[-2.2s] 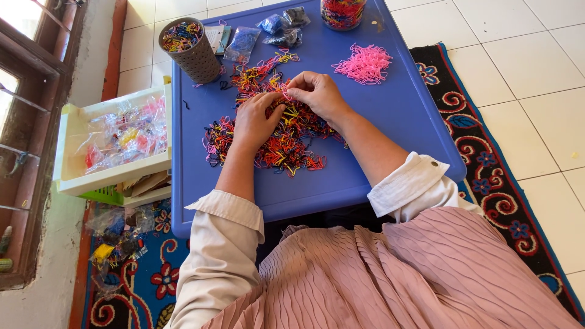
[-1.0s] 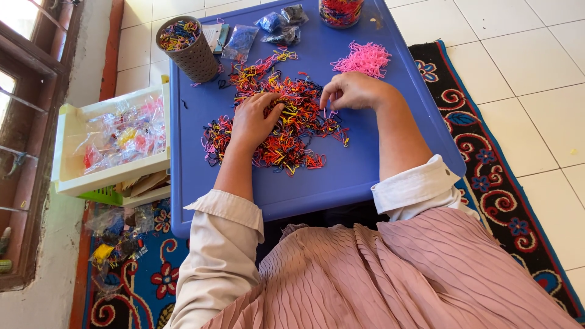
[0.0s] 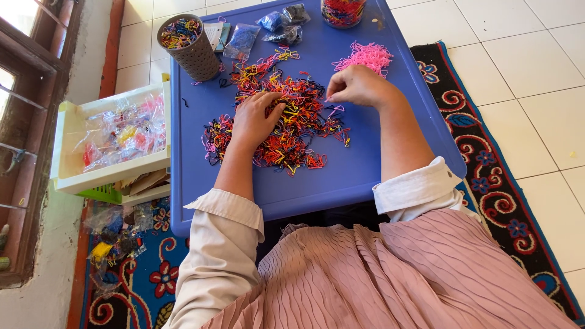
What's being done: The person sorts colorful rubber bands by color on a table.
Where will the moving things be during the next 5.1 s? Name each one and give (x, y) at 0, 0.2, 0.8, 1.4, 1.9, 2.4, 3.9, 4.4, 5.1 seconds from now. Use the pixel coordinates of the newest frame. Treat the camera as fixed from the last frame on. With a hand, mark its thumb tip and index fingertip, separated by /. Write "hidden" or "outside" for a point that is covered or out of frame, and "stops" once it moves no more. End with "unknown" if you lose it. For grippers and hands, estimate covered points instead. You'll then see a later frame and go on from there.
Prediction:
pink rubber band: (335, 110) (337, 108) (331, 111) (326, 111) (365, 58) hidden hidden hidden hidden
right hand: (330, 103)/(329, 100) (341, 106)/(341, 105) (334, 111)/(334, 109) (332, 114)/(333, 112) (371, 59)/(369, 62) (340, 71)/(337, 68) (297, 94)/(292, 92) (289, 105)/(288, 103) (290, 95)/(283, 89)

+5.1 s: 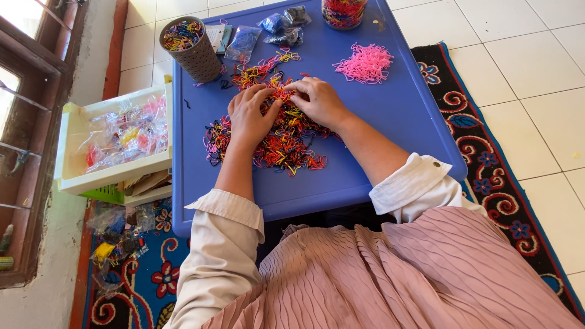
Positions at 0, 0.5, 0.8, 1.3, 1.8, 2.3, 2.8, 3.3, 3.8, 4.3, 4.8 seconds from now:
pink rubber band: hidden hidden hidden (282, 92) (282, 93) (281, 98) (357, 57) hidden hidden hidden hidden
left hand: (280, 101)/(274, 90) (282, 105)/(281, 101) (282, 103)/(281, 99) (278, 97)/(282, 92) (282, 102)/(282, 81) (284, 108)/(283, 80) (277, 101)/(274, 89) (277, 101)/(275, 91) (277, 103)/(276, 94) (277, 104)/(278, 89) (279, 99)/(278, 97)
right hand: (291, 96)/(284, 91) (285, 100)/(281, 96) (282, 100)/(280, 98) (286, 95)/(284, 93) (285, 96)/(284, 93) (286, 102)/(285, 99) (359, 55)/(358, 59) (333, 76)/(330, 72) (290, 90)/(286, 86) (288, 93)/(288, 91) (284, 96)/(284, 94)

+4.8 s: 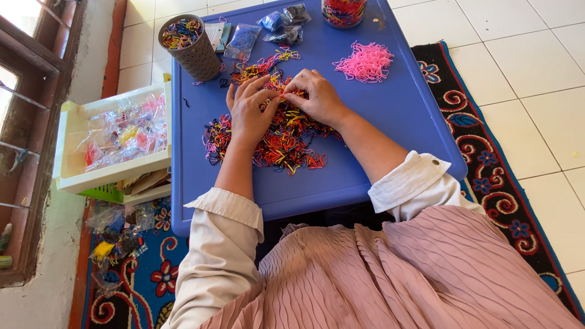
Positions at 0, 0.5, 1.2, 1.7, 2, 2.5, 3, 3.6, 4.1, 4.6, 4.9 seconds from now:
pink rubber band: (281, 95) (280, 96) (281, 93) (280, 94) (281, 96) (278, 95) (291, 84) (307, 79) hidden hidden hidden
left hand: (279, 99)/(278, 97) (278, 97)/(278, 96) (276, 96)/(276, 98) (276, 97)/(275, 98) (276, 98)/(275, 99) (278, 100)/(278, 100) (270, 96)/(269, 97) (264, 94)/(264, 93) (276, 97)/(276, 92) (285, 101)/(281, 96) (280, 98)/(278, 98)
right hand: (285, 95)/(284, 94) (283, 98)/(283, 95) (286, 93)/(286, 92) (285, 94)/(285, 92) (285, 96)/(285, 94) (282, 98)/(277, 96) (294, 83)/(289, 85) (310, 80)/(307, 79) (287, 101)/(288, 98) (286, 98)/(285, 96) (288, 91)/(287, 90)

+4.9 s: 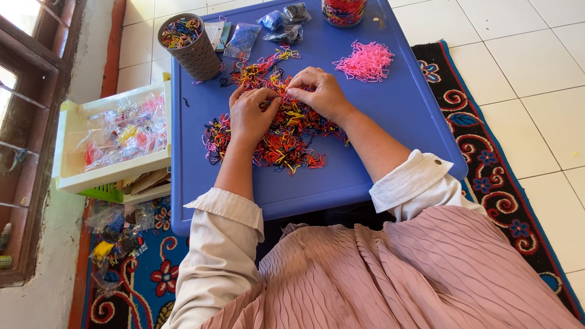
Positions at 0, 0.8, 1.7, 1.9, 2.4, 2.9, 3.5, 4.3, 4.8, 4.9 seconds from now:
pink rubber band: hidden hidden hidden hidden (291, 97) (284, 96) (282, 95) (361, 53) (353, 64) (354, 63)
left hand: (280, 97)/(278, 97) (266, 96)/(265, 94) (280, 102)/(278, 96) (286, 110)/(285, 100) (281, 110)/(282, 97) (284, 100)/(281, 98) (281, 98)/(278, 97) (268, 95)/(270, 91) stops
right hand: (288, 91)/(287, 89) (301, 79)/(300, 73) (303, 85)/(294, 85) (312, 84)/(301, 86) (294, 97)/(293, 94) (286, 98)/(285, 94) (286, 96)/(286, 91) (365, 51)/(363, 53) (347, 65)/(347, 65) (349, 63)/(348, 63)

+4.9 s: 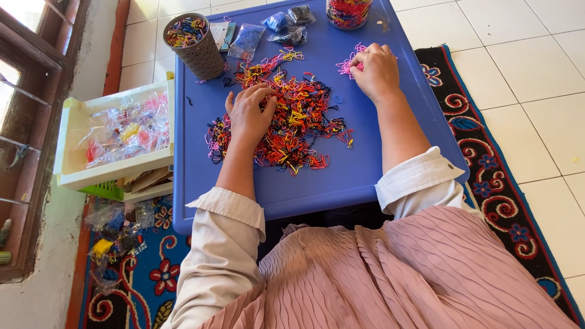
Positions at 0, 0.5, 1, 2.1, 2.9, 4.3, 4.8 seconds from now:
pile of mixed-color rubber bands: (282, 121) (282, 121) (279, 118) (271, 105) (275, 104) (279, 105) (276, 109)
left hand: (274, 97)/(276, 94) (264, 90)/(267, 89) (259, 88)/(261, 88) (248, 86)/(252, 81) (272, 113)/(269, 106) (276, 120)/(271, 106) (283, 108)/(280, 99)
right hand: (353, 66)/(352, 66) (320, 79)/(316, 77) (288, 156)/(290, 163) (275, 110)/(264, 99) (286, 97)/(280, 89) (302, 91)/(290, 91) (290, 99)/(284, 94)

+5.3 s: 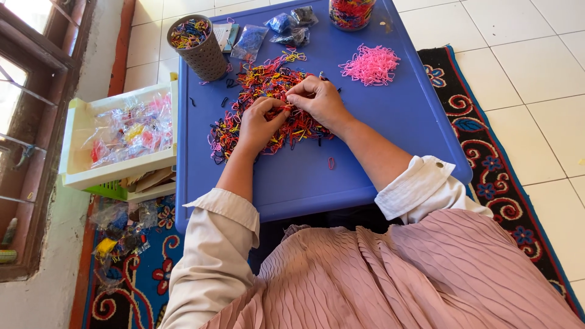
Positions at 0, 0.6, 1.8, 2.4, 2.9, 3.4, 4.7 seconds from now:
left hand: (287, 113)/(285, 104) (286, 109)/(283, 104) (282, 106)/(282, 92) (275, 100)/(277, 98) (266, 99)/(269, 98) (274, 117)/(271, 113) (274, 108)/(277, 102)
right hand: (287, 98)/(286, 93) (287, 105)/(282, 101) (291, 93)/(285, 84) (296, 91)/(289, 87) (316, 86)/(312, 84) (299, 102)/(299, 101) (299, 99)/(293, 94)

